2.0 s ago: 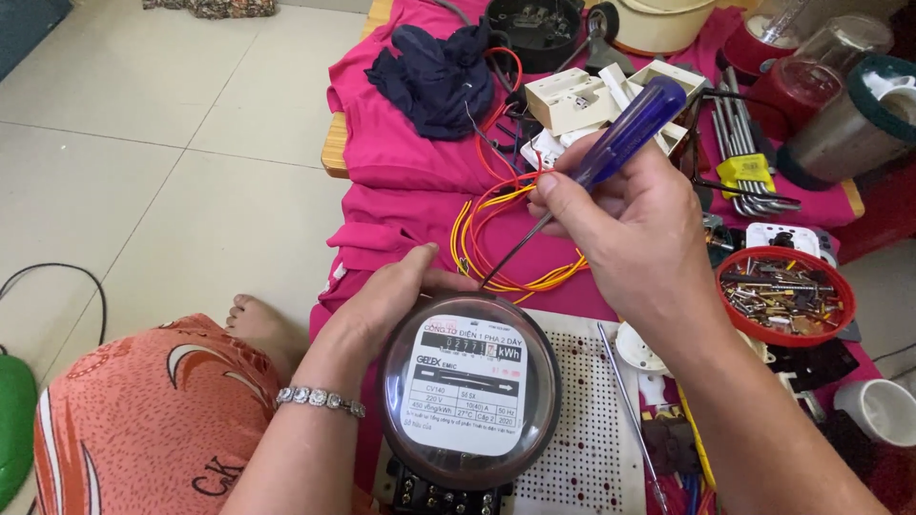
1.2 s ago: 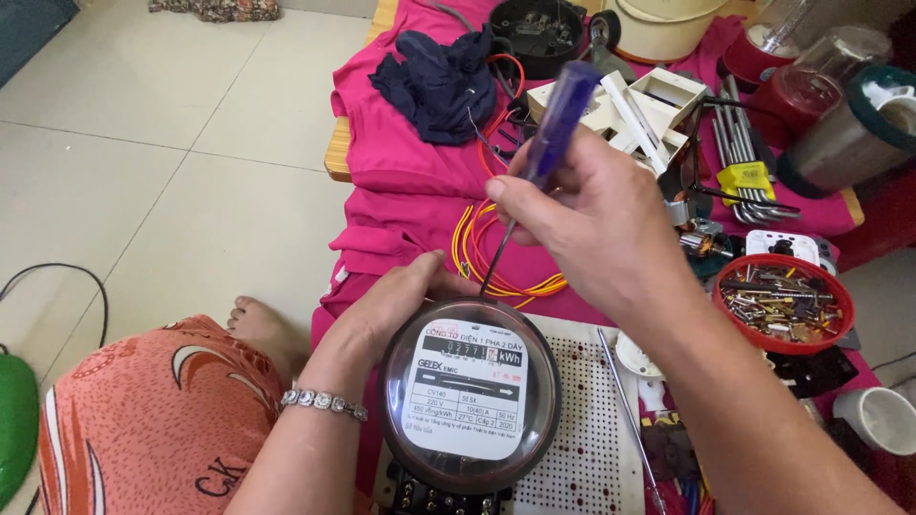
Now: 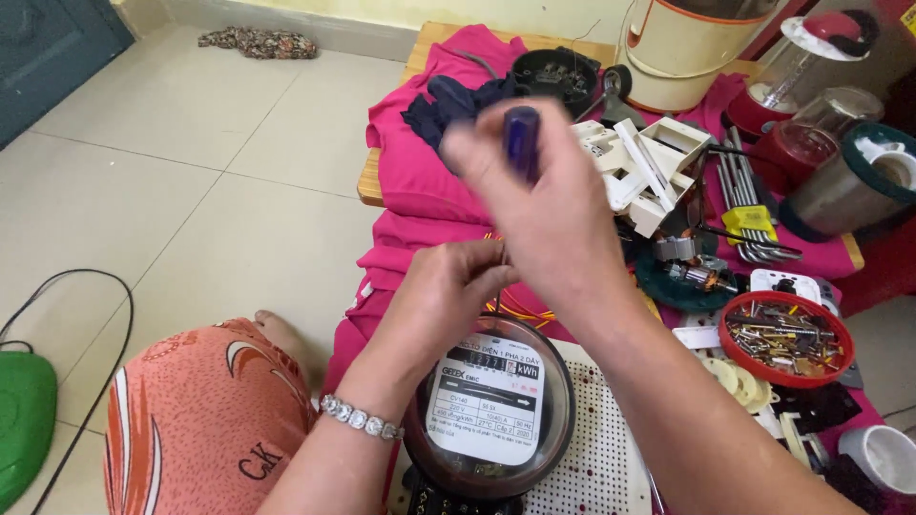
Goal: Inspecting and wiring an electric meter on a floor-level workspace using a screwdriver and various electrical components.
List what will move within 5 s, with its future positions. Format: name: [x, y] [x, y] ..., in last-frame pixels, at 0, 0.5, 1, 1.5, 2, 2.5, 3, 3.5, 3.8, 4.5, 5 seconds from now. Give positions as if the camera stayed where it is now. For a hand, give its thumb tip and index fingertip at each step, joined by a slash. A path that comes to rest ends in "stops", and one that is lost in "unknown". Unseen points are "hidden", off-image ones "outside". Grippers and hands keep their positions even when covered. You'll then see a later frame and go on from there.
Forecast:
blue-handled screwdriver: [520, 169] [507, 191] [504, 209] [500, 227] [499, 223] [489, 216] [480, 209] [497, 188] [499, 207] [499, 183] [489, 186]
left hand: [510, 280]/[517, 259] [507, 280]/[514, 277] [499, 285]/[508, 269] [504, 294]/[509, 287] [501, 296]/[507, 293] [493, 304]/[495, 311] [493, 294]/[496, 289] [499, 303]/[500, 301] [502, 288]/[510, 277] [501, 285]/[505, 283] [501, 284]/[495, 286]
right hand: [459, 148]/[478, 141] outside/[505, 109] [505, 84]/[475, 118] [485, 102]/[534, 165] [478, 88]/[500, 158] [502, 83]/[464, 152] [447, 113]/[433, 149] [476, 211]/[476, 177] [503, 232]/[455, 178] [481, 199]/[477, 177] [469, 200]/[455, 176]

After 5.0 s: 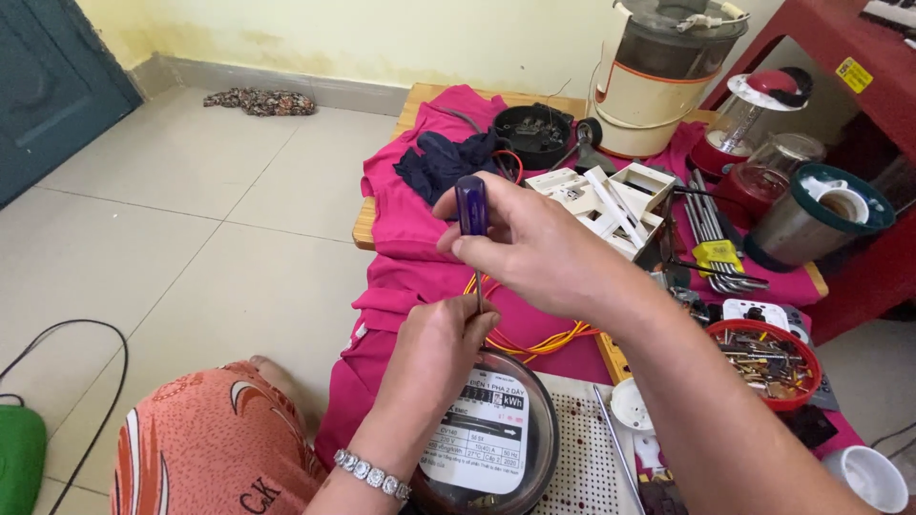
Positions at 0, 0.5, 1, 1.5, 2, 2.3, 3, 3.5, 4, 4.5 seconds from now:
blue-handled screwdriver: [474, 233] [597, 251] [629, 393] [546, 470] [538, 483] [537, 485] [513, 494] outside outside hidden
left hand: [490, 323]/[486, 325] [462, 322]/[464, 306] [394, 429]/[402, 398] [399, 441]/[406, 403] [400, 440]/[408, 402] [400, 441]/[409, 405] outside/[494, 482] outside/[466, 484] outside/[464, 497] outside/[457, 477]
right hand: [456, 246]/[444, 226] [571, 241]/[574, 232] [593, 379]/[644, 338] [508, 466]/[551, 410] [493, 479]/[550, 418] [492, 476]/[556, 432] [465, 488]/[503, 447] [425, 419]/[406, 418] [384, 425]/outside [401, 389]/[400, 474]

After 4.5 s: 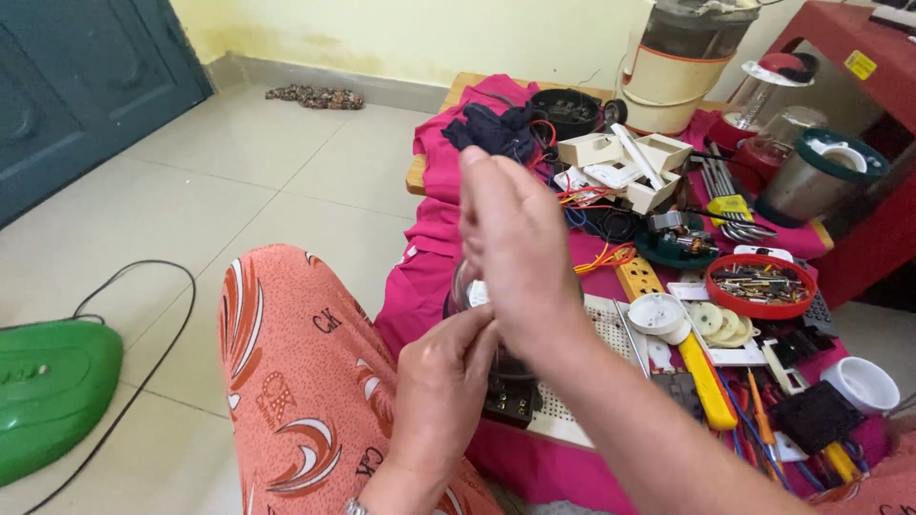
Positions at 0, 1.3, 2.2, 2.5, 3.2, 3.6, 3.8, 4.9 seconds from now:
blue-handled screwdriver: hidden [489, 215] [500, 276] [498, 292] [502, 303] [507, 220] [536, 236] [495, 326]
left hand: [494, 334]/[495, 306] [490, 355]/[488, 352] [505, 318]/[506, 297] [500, 323]/[505, 299] [503, 330]/[503, 302] [495, 327]/[498, 302] [513, 341]/[514, 318] [505, 352]/[501, 337]
right hand: [479, 160]/[474, 218] [449, 175]/[449, 226] [493, 153]/[465, 219] [483, 165]/[473, 214] [505, 144]/[482, 216] [470, 200]/[469, 182] [495, 199]/[498, 220] [459, 193]/[487, 253]

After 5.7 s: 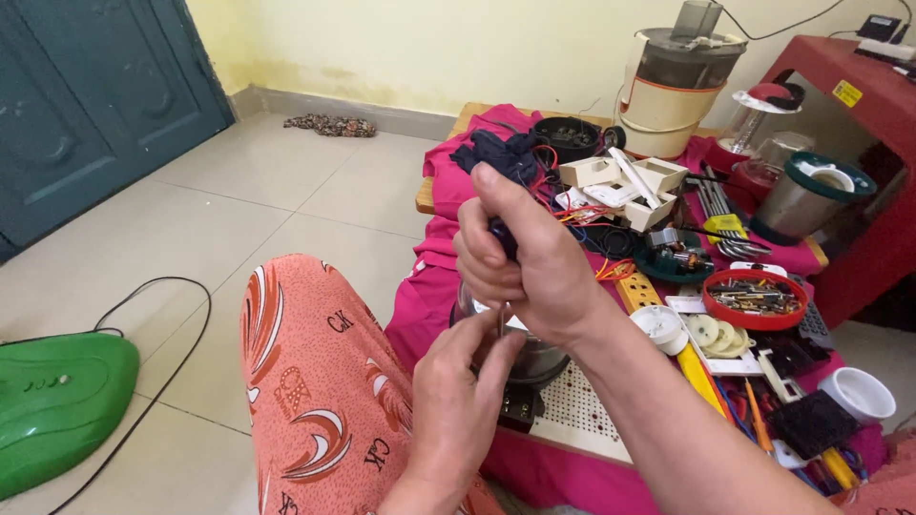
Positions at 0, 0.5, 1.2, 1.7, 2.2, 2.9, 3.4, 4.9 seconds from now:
blue-handled screwdriver: [504, 257] [502, 225] [497, 304] [503, 298] [496, 241] [501, 230] [496, 251] [498, 262]
left hand: [517, 343]/[505, 315] [502, 328]/[497, 308] [501, 334]/[496, 318] [508, 335]/[504, 321] [509, 327]/[509, 297] [502, 334]/[499, 312] [498, 327]/[497, 311] [510, 333]/[504, 324]
right hand: [486, 174]/[510, 258] [462, 196]/[478, 238] [482, 182]/[473, 239] [521, 155]/[493, 218] [509, 174]/[489, 194] [466, 215]/[472, 243] [469, 253]/[497, 231] [489, 263]/[482, 185]

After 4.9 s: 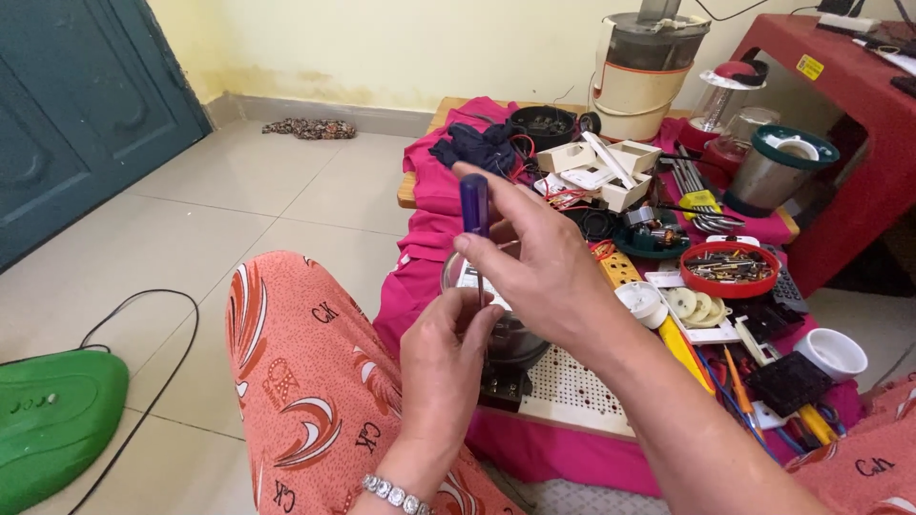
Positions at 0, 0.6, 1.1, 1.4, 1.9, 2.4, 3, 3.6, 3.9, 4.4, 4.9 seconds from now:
blue-handled screwdriver: [477, 243] [482, 240] [473, 249] [510, 223] [599, 208] [613, 166] [601, 158] [576, 142] [553, 139] [512, 137] [503, 147]
left hand: [494, 314]/[489, 307] [490, 323]/[483, 316] [495, 323]/[479, 331] [516, 334]/[481, 297] [478, 288]/[436, 277] [468, 242]/[465, 254] [501, 260]/[503, 268] [497, 265]/[507, 270] [499, 262]/[509, 267] [507, 257]/[516, 262] [501, 241]/[512, 265]
right hand: [468, 244]/[458, 170] [473, 246]/[470, 164] [472, 257]/[452, 197] [496, 229]/[489, 174] [587, 208]/[595, 165] [606, 158]/[628, 126] [596, 148]/[608, 126] [569, 139]/[582, 108] [547, 139]/[550, 100] [503, 144]/[503, 113] [495, 151]/[483, 130]

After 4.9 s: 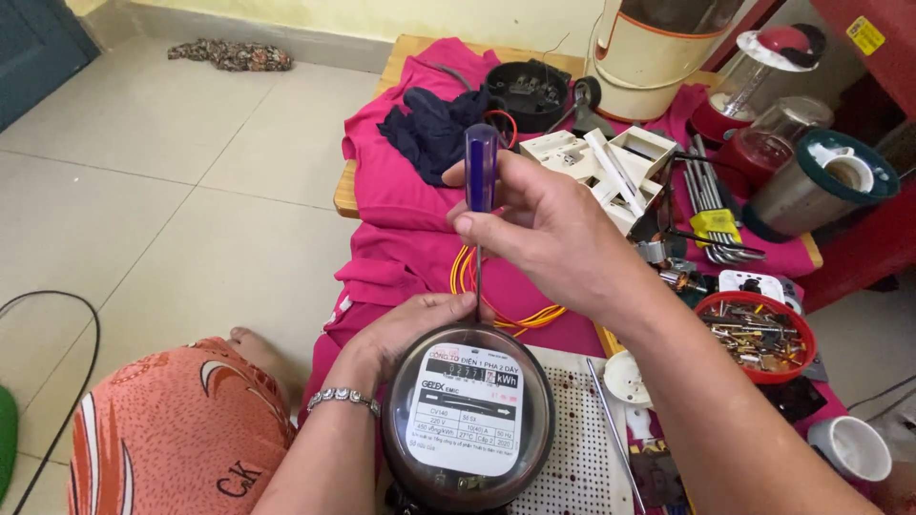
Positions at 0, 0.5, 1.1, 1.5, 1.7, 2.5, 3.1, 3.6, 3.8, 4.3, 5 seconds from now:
blue-handled screwdriver: [479, 217] [481, 223] [485, 236] [494, 215] [486, 226] [492, 235] [485, 224] [513, 221] [487, 236] [489, 223] [501, 227]
left hand: [473, 297]/[486, 322] [473, 308]/[479, 321] [471, 313]/[477, 320] [470, 301]/[481, 318] [471, 304]/[482, 321] [472, 312]/[482, 320] [473, 308]/[480, 312] [460, 284]/[479, 318] stops
right hand: [468, 228]/[450, 182] [488, 233]/[453, 103] [484, 85]/[468, 169] [492, 79]/[451, 133] [456, 105]/[441, 167] [513, 82]/[474, 179] [487, 138]/[453, 143] [561, 122]/[520, 116] [468, 207]/[478, 139] [473, 207]/[482, 126] [482, 203]/[488, 103]

